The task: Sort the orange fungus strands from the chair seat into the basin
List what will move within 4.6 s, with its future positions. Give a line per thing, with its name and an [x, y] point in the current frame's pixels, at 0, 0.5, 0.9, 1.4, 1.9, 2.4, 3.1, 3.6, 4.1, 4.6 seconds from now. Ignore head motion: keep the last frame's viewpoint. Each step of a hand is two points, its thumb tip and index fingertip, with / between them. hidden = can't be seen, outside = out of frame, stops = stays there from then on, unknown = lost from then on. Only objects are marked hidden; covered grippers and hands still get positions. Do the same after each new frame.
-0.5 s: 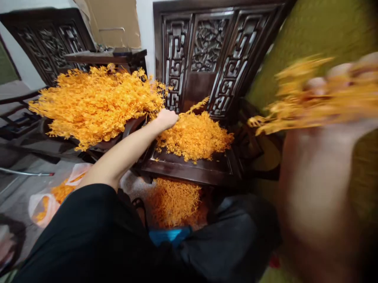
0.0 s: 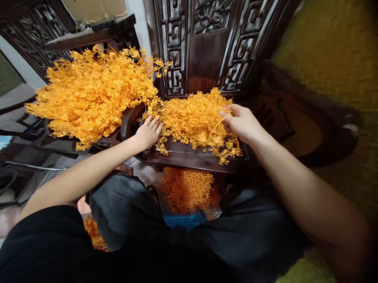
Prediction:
branching orange fungus sprig: [220, 135] [200, 141] [191, 132] [196, 141] [199, 117] [196, 139] [202, 122] [202, 123] [206, 124] [201, 133]
left hand: [154, 136]/[163, 127] [195, 131]/[195, 131] [185, 129]/[185, 131] [198, 138]/[198, 136] [176, 119]/[182, 115] [191, 129]/[201, 108] [207, 124]/[204, 121] [203, 127]/[200, 131] [200, 130]/[200, 129] [191, 137]/[187, 141]
right hand: [215, 110]/[220, 110] [204, 115]/[206, 107] [217, 119]/[226, 104] [207, 131]/[197, 112] [223, 120]/[223, 113] [209, 124]/[211, 131] [207, 116]/[210, 124] [211, 114]/[212, 123] [225, 113]/[226, 120] [214, 128]/[212, 128]

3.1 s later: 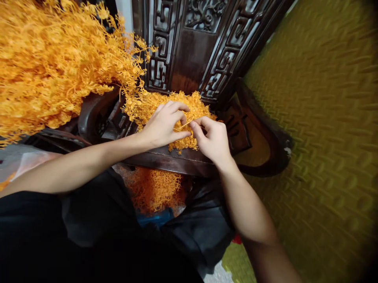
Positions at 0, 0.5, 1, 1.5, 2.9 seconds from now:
branching orange fungus sprig: [184, 128] [184, 130] [187, 130] [180, 139] [171, 134]
left hand: [188, 131]/[185, 127] [184, 134]/[181, 138] [180, 136]/[180, 135] [170, 141]/[165, 145] [170, 138]/[171, 130]
right hand: [190, 123]/[191, 132] [195, 123]/[193, 131] [207, 123]/[206, 129] [194, 137]/[192, 135] [173, 135]/[181, 144]

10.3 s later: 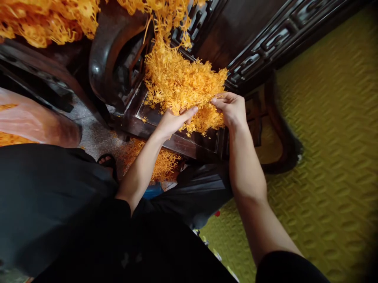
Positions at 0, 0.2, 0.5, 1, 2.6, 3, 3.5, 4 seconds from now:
branching orange fungus sprig: [190, 98] [194, 99] [203, 97] [215, 92] [197, 88] [166, 89] [165, 88] [162, 87]
left hand: [199, 106]/[189, 115] [204, 104]/[196, 110] [215, 104]/[204, 107] [226, 96]/[216, 100] [202, 103]/[196, 100] [183, 108]/[181, 113] [184, 107]/[178, 115] [180, 105]/[168, 110]
right hand: [209, 100]/[214, 100] [213, 102]/[216, 104] [216, 107]/[220, 108] [231, 112]/[236, 114] [211, 129]/[213, 129] [169, 171]/[168, 176] [164, 157]/[166, 155] [168, 159]/[168, 159]

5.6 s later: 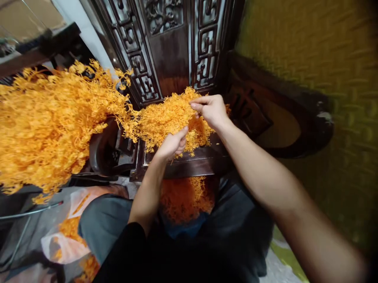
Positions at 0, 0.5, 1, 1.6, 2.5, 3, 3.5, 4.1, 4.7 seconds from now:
branching orange fungus sprig: [182, 118] [169, 120] [175, 120] [173, 126] [173, 127] [174, 123] [172, 125] [170, 136] [176, 143]
left hand: [189, 125]/[179, 139] [167, 126]/[160, 140] [170, 132]/[159, 148] [174, 133]/[165, 146] [166, 136]/[156, 149] [176, 138]/[167, 150] [174, 139]/[171, 142] [174, 143]/[175, 145] [180, 155]/[184, 155]
right hand: [188, 106]/[187, 105] [170, 109]/[174, 118] [195, 101]/[195, 98] [166, 132]/[164, 121] [201, 93]/[203, 101] [187, 97]/[188, 107] [179, 113]/[183, 98] [173, 132]/[177, 129] [171, 118]/[170, 134]

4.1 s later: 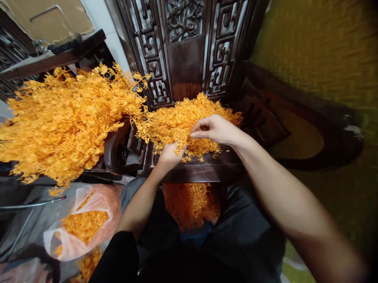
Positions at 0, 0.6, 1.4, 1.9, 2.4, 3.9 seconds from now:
branching orange fungus sprig: [183, 138] [190, 146] [185, 138] [191, 142] [207, 128] [198, 134]
left hand: [186, 145]/[186, 147] [192, 158]/[195, 158] [177, 138]/[168, 157] [188, 139]/[174, 157] [212, 139]/[192, 151] [205, 147]/[194, 147]
right hand: [189, 134]/[192, 131] [190, 119]/[185, 136] [230, 83]/[231, 95] [190, 126]/[197, 134] [212, 102]/[215, 114] [196, 137]/[196, 125]

